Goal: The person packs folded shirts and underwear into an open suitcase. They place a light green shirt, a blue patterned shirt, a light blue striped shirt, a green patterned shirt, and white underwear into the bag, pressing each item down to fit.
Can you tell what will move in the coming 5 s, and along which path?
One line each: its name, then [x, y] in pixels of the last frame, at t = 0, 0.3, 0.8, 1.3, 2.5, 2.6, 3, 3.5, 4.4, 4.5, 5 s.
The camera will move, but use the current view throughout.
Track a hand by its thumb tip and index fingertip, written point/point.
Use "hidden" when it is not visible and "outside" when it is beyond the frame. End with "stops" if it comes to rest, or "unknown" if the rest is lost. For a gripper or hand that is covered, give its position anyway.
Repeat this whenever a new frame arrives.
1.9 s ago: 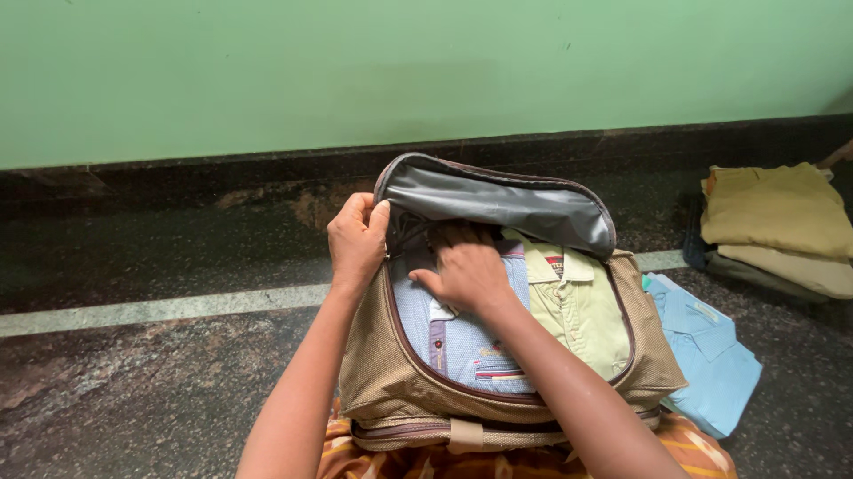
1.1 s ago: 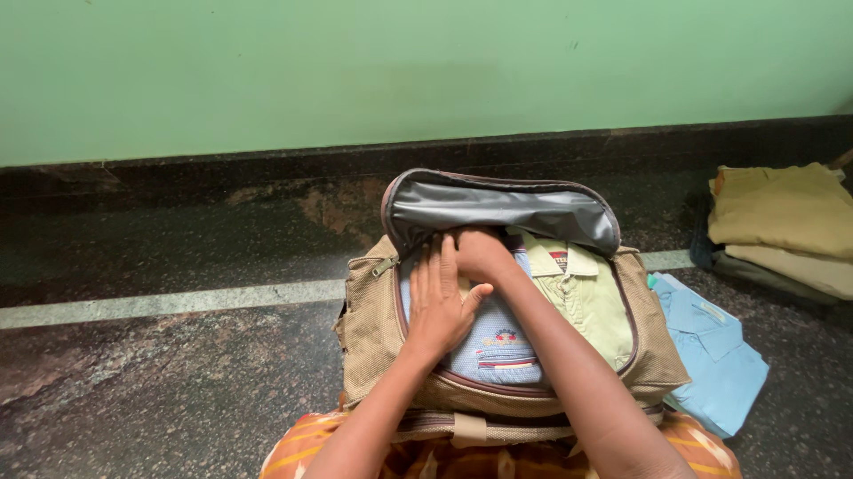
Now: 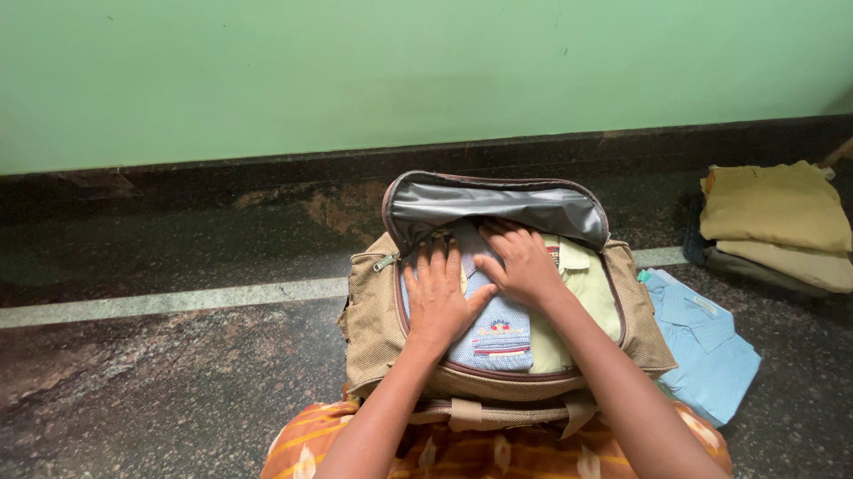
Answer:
left hand: [494, 290]/[450, 244] [498, 330]/[463, 247] [496, 365]/[484, 258] [501, 371]/[487, 258] stops
right hand: [478, 262]/[487, 235] [506, 340]/[502, 259] [507, 367]/[496, 266] [524, 353]/[525, 334] [516, 361]/[526, 362] [514, 360]/[523, 358] [518, 369]/[526, 361] [520, 360]/[512, 274] [513, 355]/[511, 262] [513, 355]/[512, 264] [505, 305]/[512, 246]

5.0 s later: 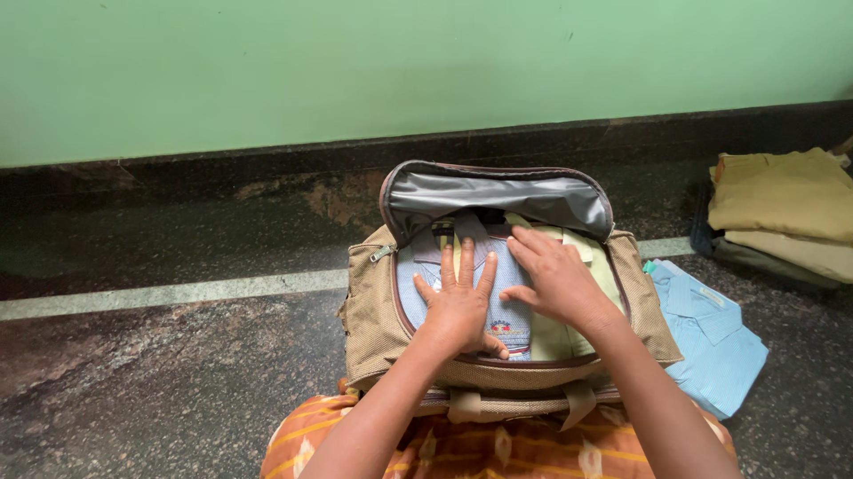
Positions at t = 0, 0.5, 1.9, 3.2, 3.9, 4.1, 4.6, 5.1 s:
left hand: [504, 364]/[489, 252] [504, 365]/[488, 252] [506, 359]/[488, 249] [509, 361]/[490, 250] [508, 361]/[480, 247] [508, 361]/[478, 247] [519, 342]/[483, 245] [568, 292]/[535, 224]
right hand: [504, 298]/[512, 239] [500, 311]/[510, 241] [494, 284]/[510, 234] [495, 283]/[512, 235] [497, 283]/[513, 236] [497, 283]/[513, 236] [499, 281]/[516, 235] [558, 269]/[565, 236]

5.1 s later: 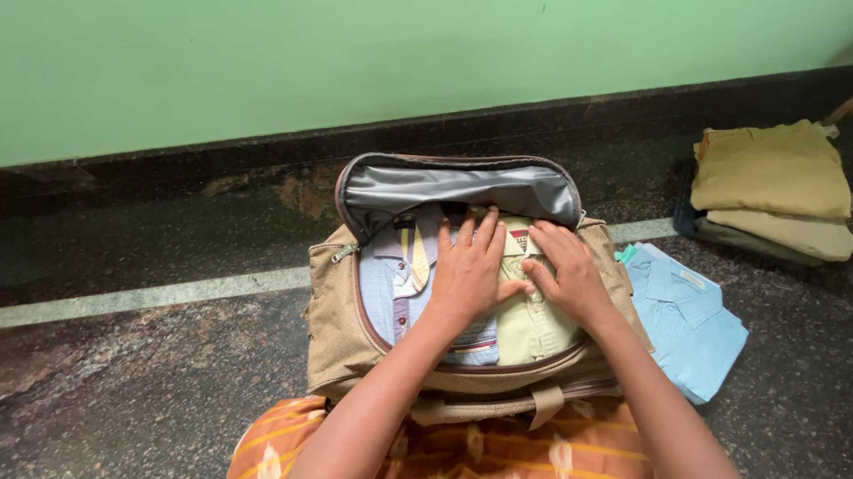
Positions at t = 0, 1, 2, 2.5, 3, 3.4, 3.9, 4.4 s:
light blue striped shirt: [686, 321] [686, 321] [686, 321] [686, 321] [683, 301] [685, 289] [746, 292] [751, 335]
left hand: [534, 287]/[499, 217] [527, 276]/[500, 219] [524, 274]/[496, 216] [519, 274]/[495, 215] [520, 275]/[497, 216] [518, 274]/[494, 216] [522, 273]/[495, 217] [519, 321]/[501, 262]
right hand: [524, 263]/[532, 229] [524, 260]/[524, 227] [658, 333]/[671, 314] [629, 354]/[639, 320] [641, 340]/[640, 315] [674, 321]/[669, 301] [791, 293]/[788, 270] [814, 314]/[772, 285]

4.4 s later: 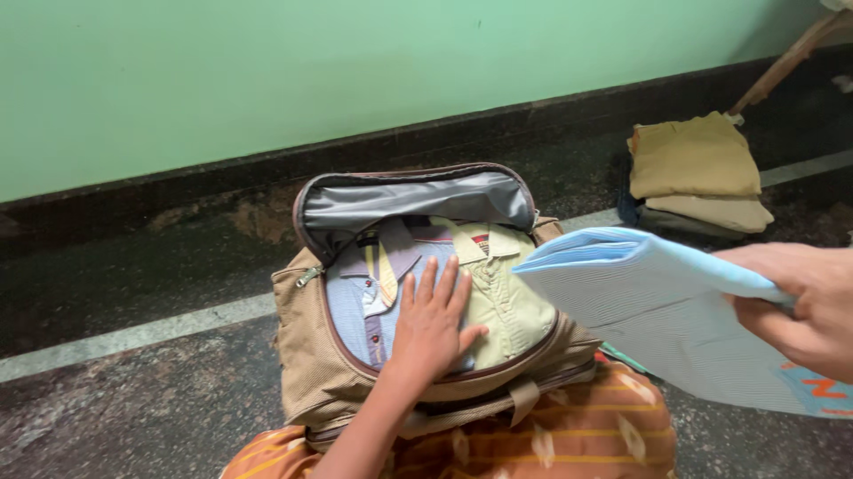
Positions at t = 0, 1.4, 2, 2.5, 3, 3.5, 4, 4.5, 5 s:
light blue striped shirt: [680, 317] [396, 317] [390, 316] [399, 311] [401, 313] [399, 312] stops
left hand: [487, 327]/[465, 272] [423, 409]/[431, 404] [439, 417]/[430, 365] [451, 414]/[428, 369] [441, 419]/[421, 387] [440, 418]/[421, 386] [390, 416]/[404, 378] [400, 424]/[409, 389] [371, 421]/[383, 389]
right hand: [730, 293]/[695, 271] [466, 391]/[445, 350] [475, 382]/[468, 363] [514, 356]/[501, 349] [503, 355]/[505, 344] [399, 359]/[385, 303] [389, 362]/[376, 297] [366, 370]/[349, 317] [366, 373]/[349, 314]

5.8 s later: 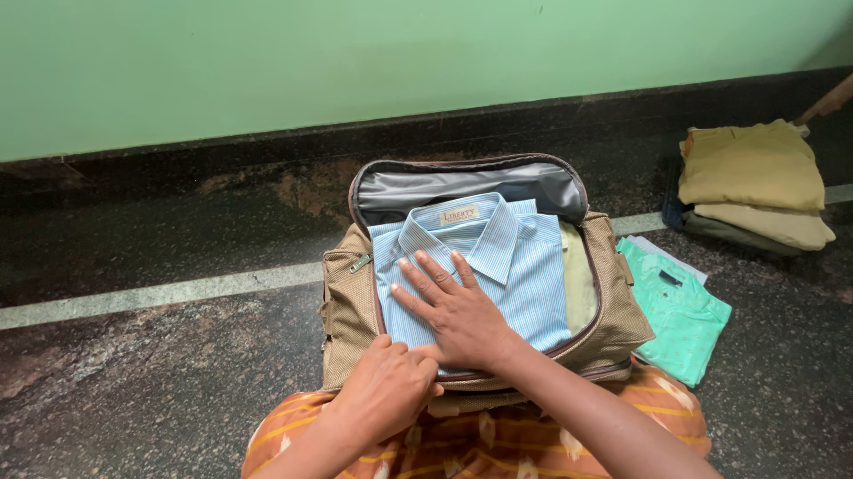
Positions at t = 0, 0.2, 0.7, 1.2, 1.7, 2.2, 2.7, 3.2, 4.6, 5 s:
left hand: [442, 392]/[420, 382] [445, 395]/[424, 381] [434, 393]/[432, 387] [443, 399]/[434, 384] [455, 399]/[440, 375] [462, 377]/[433, 370] [384, 223]/[366, 220] [372, 202]/[367, 219] [371, 287]/[365, 303] [371, 285]/[368, 300]
right hand: [408, 356]/[396, 288] [443, 376]/[407, 301] [505, 383]/[445, 298] [546, 353]/[512, 270] [561, 338]/[513, 269] [404, 293]/[408, 229] [403, 288]/[410, 230] [404, 280]/[412, 237] [408, 281]/[406, 235] [412, 294]/[391, 292]

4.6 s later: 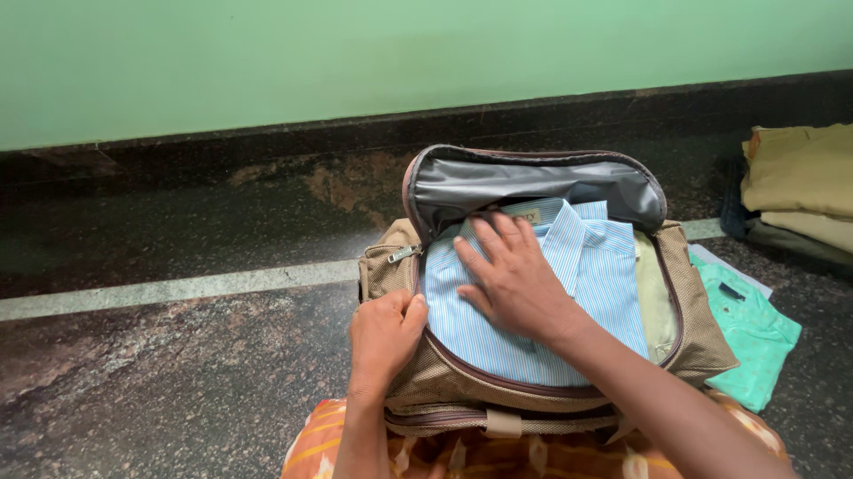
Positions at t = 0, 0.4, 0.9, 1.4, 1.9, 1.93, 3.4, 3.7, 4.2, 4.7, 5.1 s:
left hand: [419, 295]/[411, 312] [420, 294]/[414, 309] [421, 293]/[414, 310] [420, 291]/[412, 310] [417, 292]/[407, 312] [416, 292]/[407, 313] [418, 285]/[412, 307] [413, 266]/[400, 274] [411, 255]/[405, 280] [439, 313]/[415, 328] [441, 314]/[422, 330]
right hand: [461, 291]/[461, 240] [463, 305]/[438, 300] [465, 306]/[459, 308] [462, 308]/[454, 306] [446, 305]/[431, 297] [444, 307]/[431, 299] [437, 299]/[436, 265] [437, 299]/[434, 265] [429, 288]/[438, 253] [432, 275]/[427, 250] [475, 358]/[443, 309]

